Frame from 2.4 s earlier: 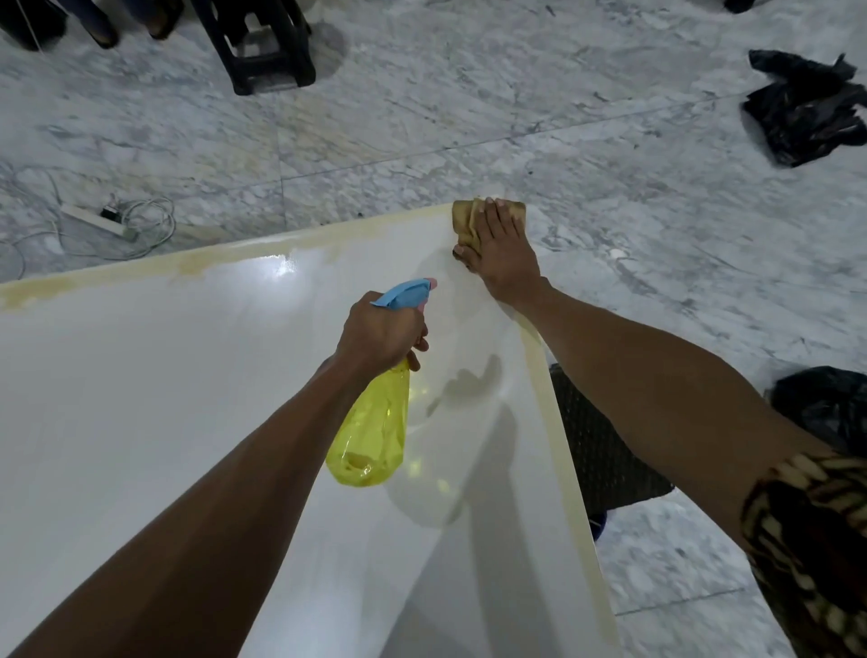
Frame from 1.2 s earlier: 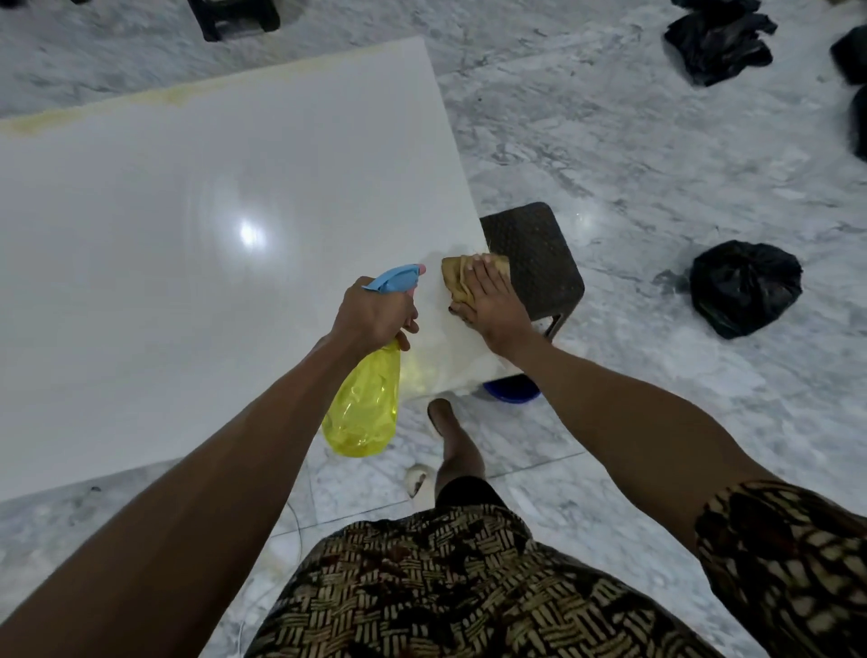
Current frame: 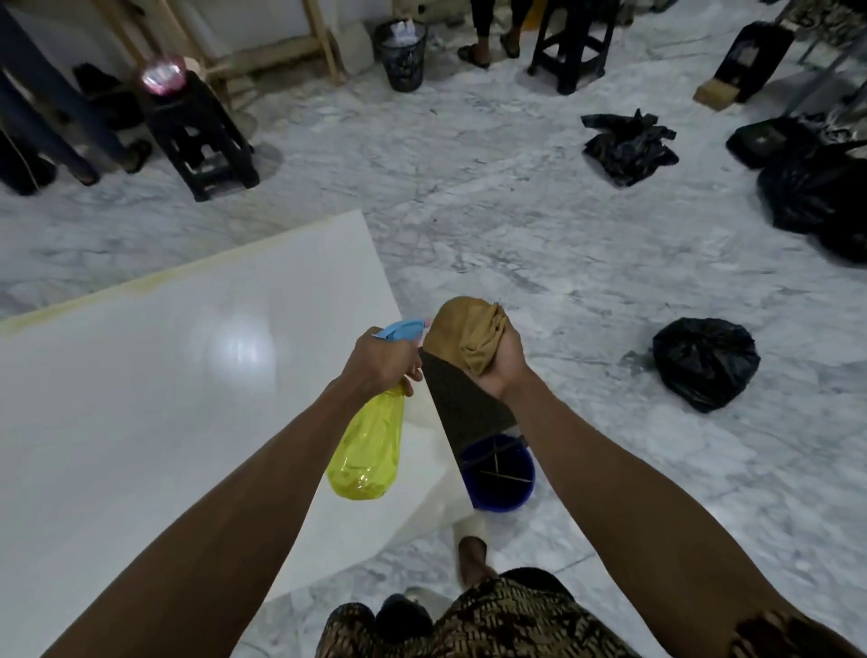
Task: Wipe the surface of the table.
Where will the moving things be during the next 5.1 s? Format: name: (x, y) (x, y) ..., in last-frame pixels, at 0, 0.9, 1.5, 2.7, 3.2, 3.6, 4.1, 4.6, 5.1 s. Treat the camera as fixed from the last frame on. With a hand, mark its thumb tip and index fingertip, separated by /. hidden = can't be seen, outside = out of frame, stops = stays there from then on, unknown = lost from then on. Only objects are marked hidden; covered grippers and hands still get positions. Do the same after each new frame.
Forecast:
yellow spray bottle with blue trigger head: (373, 421) (378, 361) (409, 308) (338, 295) (360, 314) (382, 377) (378, 479) (402, 555) (441, 589)
tan cleaning cloth: (465, 335) (440, 268) (430, 241) (353, 221) (366, 257) (378, 297) (396, 353) (407, 383) (427, 431)
left hand: (412, 349)/(417, 355) (413, 278)/(408, 287) (408, 246)/(408, 241) (351, 242)/(344, 240) (369, 271)/(368, 261) (386, 321)/(377, 323) (390, 403)/(376, 389) (403, 466)/(400, 435) (437, 497)/(421, 479)
right hand: (496, 313)/(461, 322) (462, 244)/(427, 256) (432, 206)/(425, 238) (343, 225)/(352, 225) (346, 292)/(359, 265) (361, 321)/(370, 302) (383, 376)/(395, 347) (397, 412)/(403, 380) (418, 468)/(416, 436)

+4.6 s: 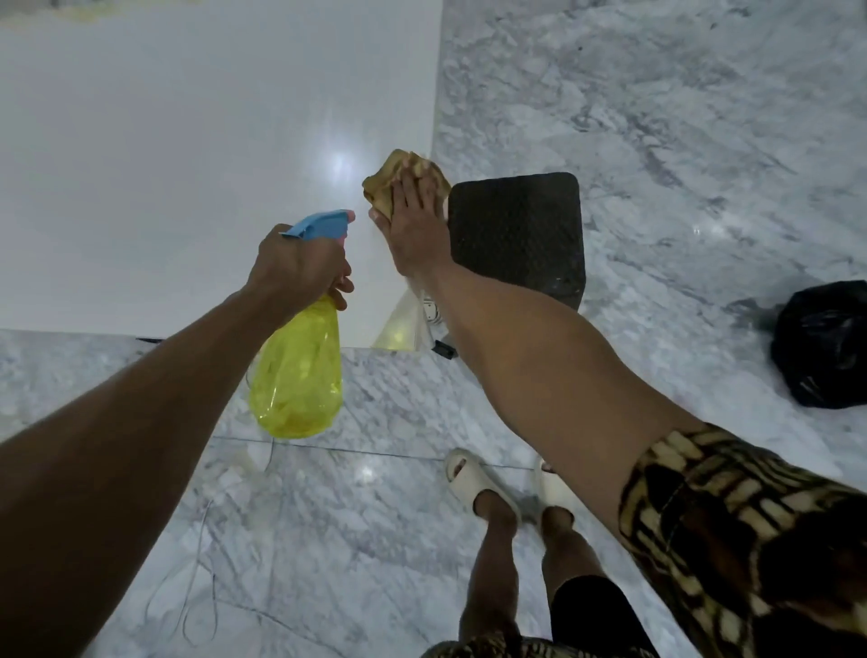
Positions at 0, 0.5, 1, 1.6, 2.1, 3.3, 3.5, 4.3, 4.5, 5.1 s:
yellow spray bottle with blue trigger head: (301, 341) (324, 388) (296, 491) (366, 584) (712, 311) outside outside outside outside outside
tan cleaning cloth: (404, 185) (402, 246) (392, 330) (512, 438) outside outside outside outside outside outside
left hand: (333, 252)/(349, 220) (351, 296)/(351, 276) (327, 397)/(351, 353) (422, 480)/(448, 440) (863, 153)/(865, 113) outside outside outside outside outside
right hand: (379, 212)/(403, 182) (371, 276)/(394, 251) (368, 364)/(386, 330) (587, 407)/(508, 404) outside outside outside outside outside outside

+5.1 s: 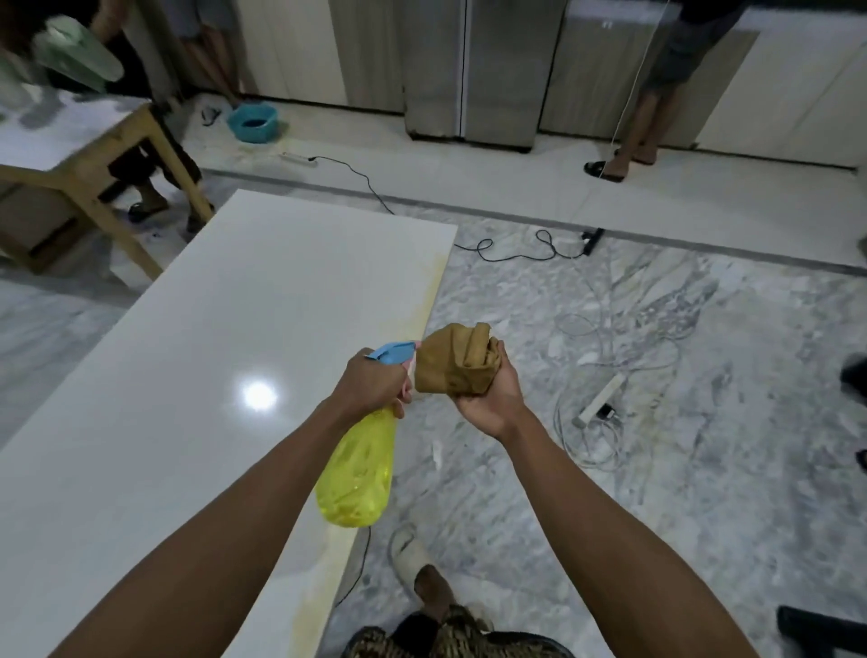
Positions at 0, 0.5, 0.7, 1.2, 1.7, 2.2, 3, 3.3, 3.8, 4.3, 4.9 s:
yellow spray bottle with blue trigger head: (362, 446) (362, 335) (376, 307) (383, 241) (371, 261) (356, 294) (251, 522) (220, 599) outside outside outside
tan cleaning cloth: (457, 360) (440, 286) (446, 265) (444, 213) (441, 227) (428, 260) (374, 399) (356, 443) (310, 583) outside outside
left hand: (401, 373)/(413, 371) (399, 280)/(411, 271) (407, 268)/(415, 257) (411, 191)/(414, 190) (396, 214)/(397, 215) (382, 237)/(382, 240) (285, 420)/(289, 417) (249, 479)/(253, 471) outside/(165, 644) outside outside
right hand: (494, 343)/(454, 344) (469, 270)/(438, 278) (473, 246)/(447, 255) (437, 213)/(445, 219) (431, 236)/(437, 233) (416, 268)/(423, 269) (354, 422)/(368, 410) (339, 473)/(353, 458) (292, 629)/(304, 599) outside outside

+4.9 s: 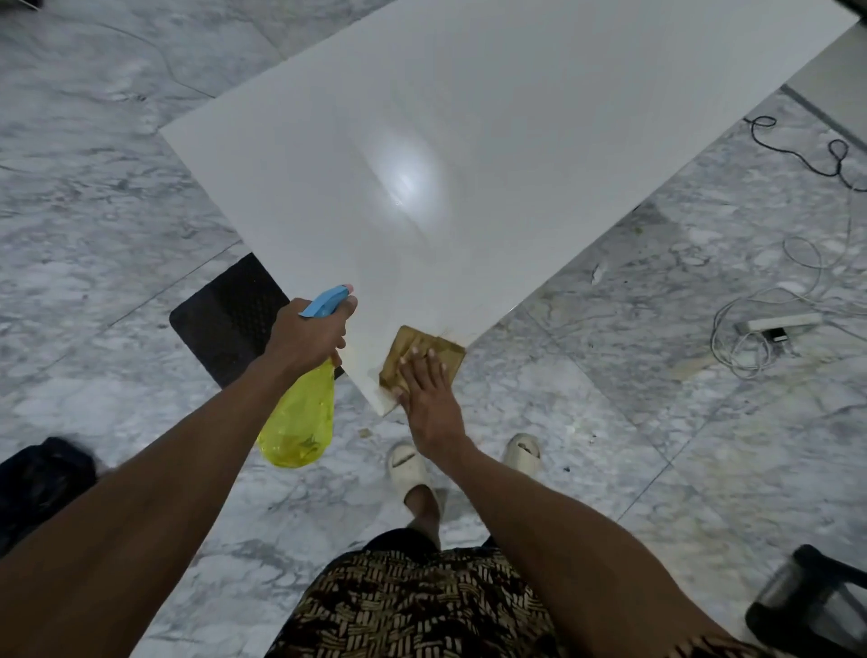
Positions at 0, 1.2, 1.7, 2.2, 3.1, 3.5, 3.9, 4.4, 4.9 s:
yellow spray bottle with blue trigger head: (302, 395) (384, 271) (669, 158) (766, 60) outside outside (822, 5) (813, 11) (794, 19)
tan cleaning cloth: (421, 360) (553, 231) (793, 149) (856, 59) (858, 12) (834, 21) (838, 21) (826, 32) (785, 64)
left hand: (350, 297)/(351, 291) (463, 169)/(447, 178) (795, 69)/(738, 119) outside/(838, 35) outside outside outside outside/(836, 6) outside
right hand: (400, 382)/(406, 363) (604, 208)/(561, 210) (854, 132)/(803, 128) outside/(855, 47) outside/(846, 13) (814, 12)/(835, 16) (823, 12)/(828, 17) (808, 23)/(813, 27) (765, 57)/(771, 59)

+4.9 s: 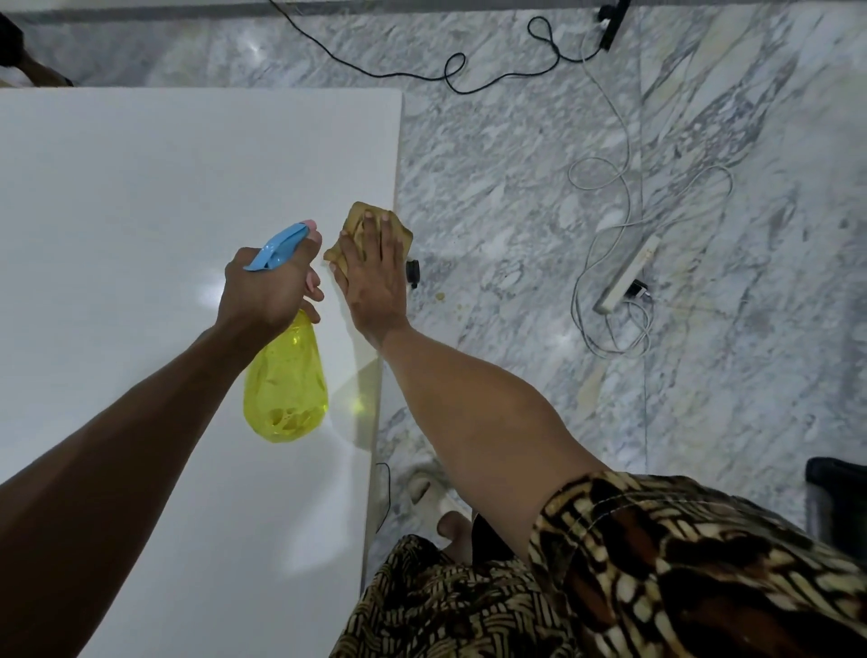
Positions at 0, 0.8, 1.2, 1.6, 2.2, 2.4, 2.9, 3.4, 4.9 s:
yellow spray bottle with blue trigger head: (286, 353) outside outside outside outside outside outside outside outside
tan cleaning cloth: (370, 237) (347, 450) (338, 558) outside outside outside outside outside outside
left hand: (318, 227)/(320, 254) (284, 546)/(290, 551) outside outside outside outside outside outside outside
right hand: (340, 263)/(353, 239) (316, 489)/(329, 448) (305, 608)/(320, 556) outside outside outside outside outside outside

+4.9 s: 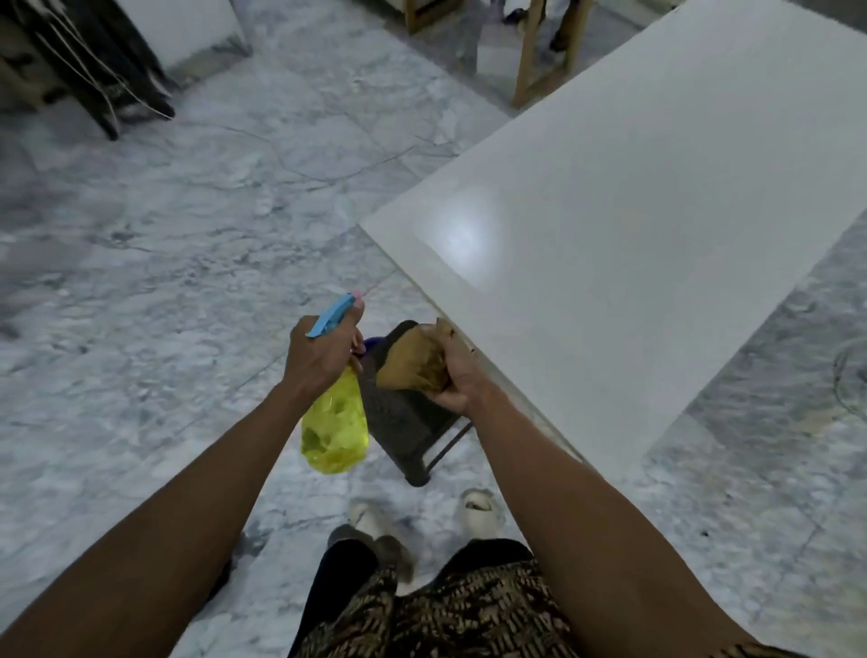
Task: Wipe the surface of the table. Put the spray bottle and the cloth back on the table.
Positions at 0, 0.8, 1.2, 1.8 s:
yellow spray bottle with blue trigger head: (333, 402) (234, 190) (362, 118) (440, 142)
tan cleaning cloth: (412, 362) (332, 204) (437, 189) (421, 236)
left hand: (358, 299)/(361, 340) (269, 131)/(268, 141) (395, 81)/(395, 86) (461, 143)/(478, 142)
right hand: (415, 329)/(407, 346) (345, 201)/(333, 196) (438, 188)/(437, 195) (394, 209)/(425, 236)

